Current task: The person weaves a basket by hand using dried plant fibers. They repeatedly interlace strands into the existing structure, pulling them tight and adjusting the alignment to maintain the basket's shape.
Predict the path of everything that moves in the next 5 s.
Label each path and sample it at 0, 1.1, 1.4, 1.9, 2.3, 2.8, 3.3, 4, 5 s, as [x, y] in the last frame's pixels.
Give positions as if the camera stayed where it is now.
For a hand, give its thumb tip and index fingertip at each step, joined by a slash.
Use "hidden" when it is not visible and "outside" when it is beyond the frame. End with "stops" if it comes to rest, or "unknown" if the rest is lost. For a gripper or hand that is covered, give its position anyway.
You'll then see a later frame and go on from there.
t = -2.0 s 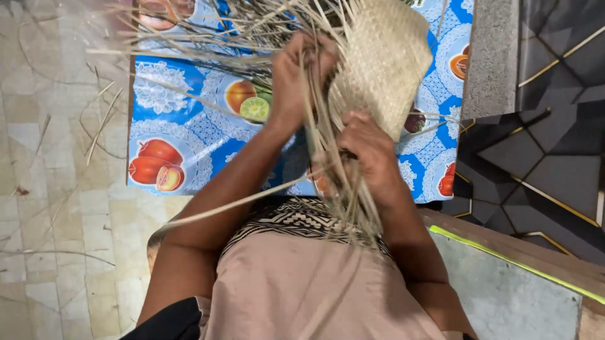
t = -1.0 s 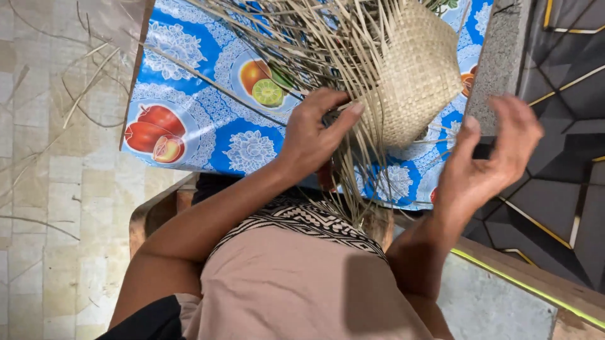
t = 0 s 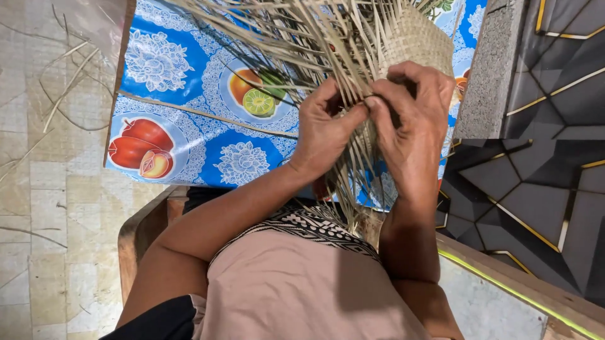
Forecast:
partly woven straw basket: [402, 66] [401, 84] [400, 85] [399, 83] [404, 79] [403, 78] [405, 77] [410, 77] [411, 76]
left hand: [372, 103]/[367, 84] [310, 174]/[306, 186] [338, 117]/[330, 102] [336, 114]/[336, 124] [343, 124]/[353, 130] [339, 121]/[353, 118] [348, 121]/[357, 117] [349, 117]/[351, 115] [358, 121]/[355, 121]
right hand: [371, 92]/[371, 84] [401, 149]/[451, 102] [376, 160]/[429, 115] [363, 147]/[381, 107] [345, 127]/[349, 115] [352, 116]/[348, 113] [357, 109]/[351, 107] [352, 112]/[345, 108] [360, 101]/[344, 97]

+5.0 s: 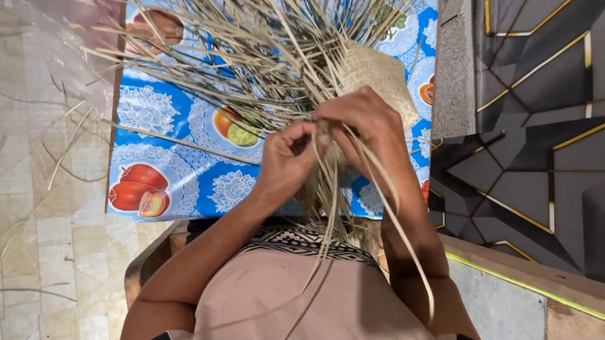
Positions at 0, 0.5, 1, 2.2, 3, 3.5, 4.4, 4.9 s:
partly woven straw basket: [367, 93] [363, 91] [360, 96] [366, 98] [363, 108] [360, 103] [358, 104] [354, 101]
left hand: [329, 138]/[327, 138] [318, 125]/[317, 117] [310, 122]/[311, 120] [322, 132]/[319, 133] [331, 139]/[327, 142] [325, 136]/[322, 134] [323, 129]/[316, 142] [319, 121]/[315, 117]
right hand: [325, 120]/[311, 119] [324, 134]/[316, 129] [321, 146]/[313, 143] [333, 139]/[324, 135] [324, 108]/[311, 89] [330, 135]/[326, 133] [324, 109]/[327, 104] [322, 156]/[317, 140]

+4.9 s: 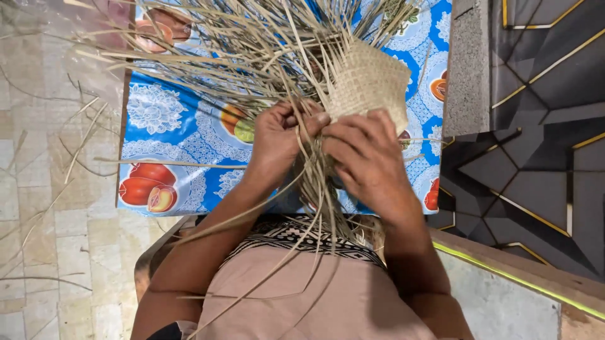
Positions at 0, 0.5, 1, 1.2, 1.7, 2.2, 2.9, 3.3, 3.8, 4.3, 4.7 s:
partly woven straw basket: [359, 96] [361, 105] [373, 108] [375, 109] [374, 103] [419, 71] [373, 93] [384, 88] [376, 98] [373, 91] [373, 88]
left hand: [325, 117]/[321, 113] [317, 78]/[318, 83] [204, 37]/[217, 37] [278, 137]/[274, 132] [340, 150]/[326, 130] [378, 115]/[365, 122] [338, 130]/[335, 121] [349, 122]/[343, 109] [342, 120]/[332, 110] [305, 181]/[309, 184] [318, 123]/[316, 132]
right hand: [328, 153]/[322, 137] [301, 209]/[311, 200] [421, 169]/[456, 165] [426, 158]/[491, 144] [445, 75]/[416, 56] [464, 61]/[433, 25] [384, 113]/[387, 99] [342, 120]/[343, 112] [200, 243]/[183, 245] [372, 145]/[394, 121] [351, 154]/[363, 118]

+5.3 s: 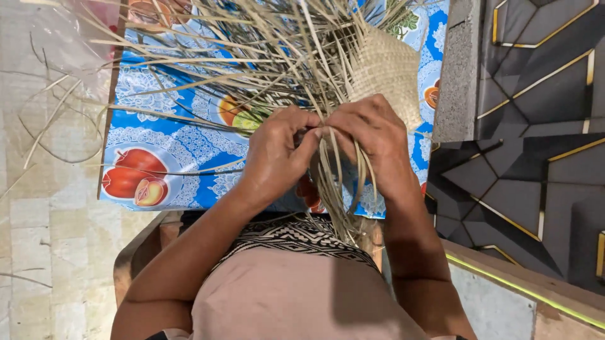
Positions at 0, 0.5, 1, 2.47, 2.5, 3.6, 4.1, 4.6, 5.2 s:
left hand: [322, 130]/[322, 127] [317, 134]/[324, 133] [329, 130]/[336, 126] [331, 128]/[331, 124] [329, 126]/[331, 124] [330, 118]/[333, 115] [325, 113]/[325, 116] [333, 127]/[334, 128] [325, 120]/[325, 116]
right hand: [329, 127]/[323, 125] [328, 117]/[327, 114] [328, 112]/[330, 111] [329, 102]/[315, 96] [330, 108]/[318, 101] [333, 117]/[325, 111] [336, 140]/[328, 137] [331, 100]/[322, 84] [337, 136]/[330, 132]

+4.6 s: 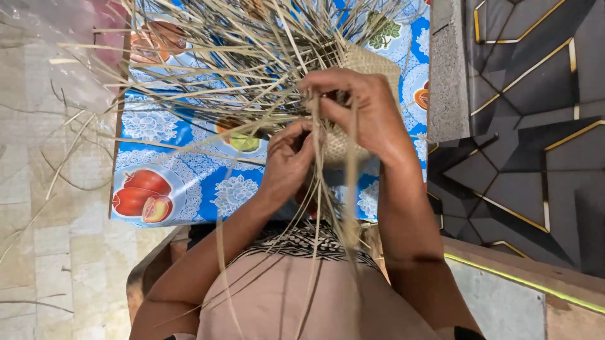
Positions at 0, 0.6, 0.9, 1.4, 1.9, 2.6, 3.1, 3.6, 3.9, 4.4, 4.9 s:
left hand: [321, 134]/[322, 135] [313, 128]/[312, 124] [321, 132]/[323, 134] [320, 128]/[320, 122] [329, 136]/[323, 137] [329, 140]/[331, 137] [325, 133]/[326, 125] [315, 127]/[314, 129] [325, 130]/[322, 133] [320, 106]/[312, 117] [339, 141]/[333, 139]
right hand: [313, 109]/[302, 95] [323, 142]/[315, 138] [329, 127]/[312, 122] [321, 117]/[315, 114] [318, 106]/[310, 108] [314, 63]/[308, 65] [321, 120]/[322, 113] [326, 149]/[321, 144] [307, 189]/[299, 151] [449, 161]/[458, 158] [370, 148]/[360, 145]

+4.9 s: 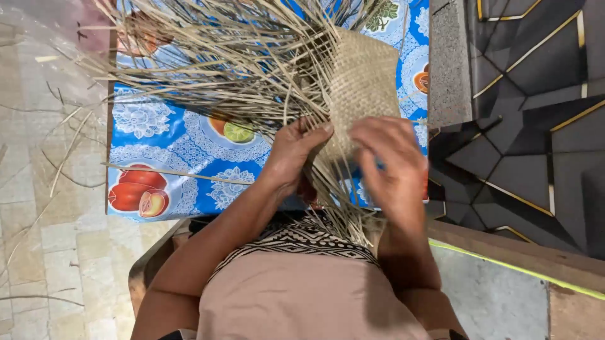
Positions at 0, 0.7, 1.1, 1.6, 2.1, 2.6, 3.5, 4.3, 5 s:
left hand: [334, 130]/[328, 127] [328, 118]/[317, 91] [333, 109]/[314, 75] [255, 140]/[257, 131] [305, 132]/[303, 128] [303, 135]/[307, 140] [311, 139]/[315, 133] [311, 128]/[311, 124] [321, 130]/[321, 129]
right hand: [363, 135]/[353, 133] [330, 116]/[331, 115] [203, 235]/[195, 239] [376, 118]/[376, 105] [364, 151]/[357, 108] [313, 143]/[306, 136] [310, 124]/[302, 118] [304, 116]/[303, 108] [307, 128]/[299, 115]

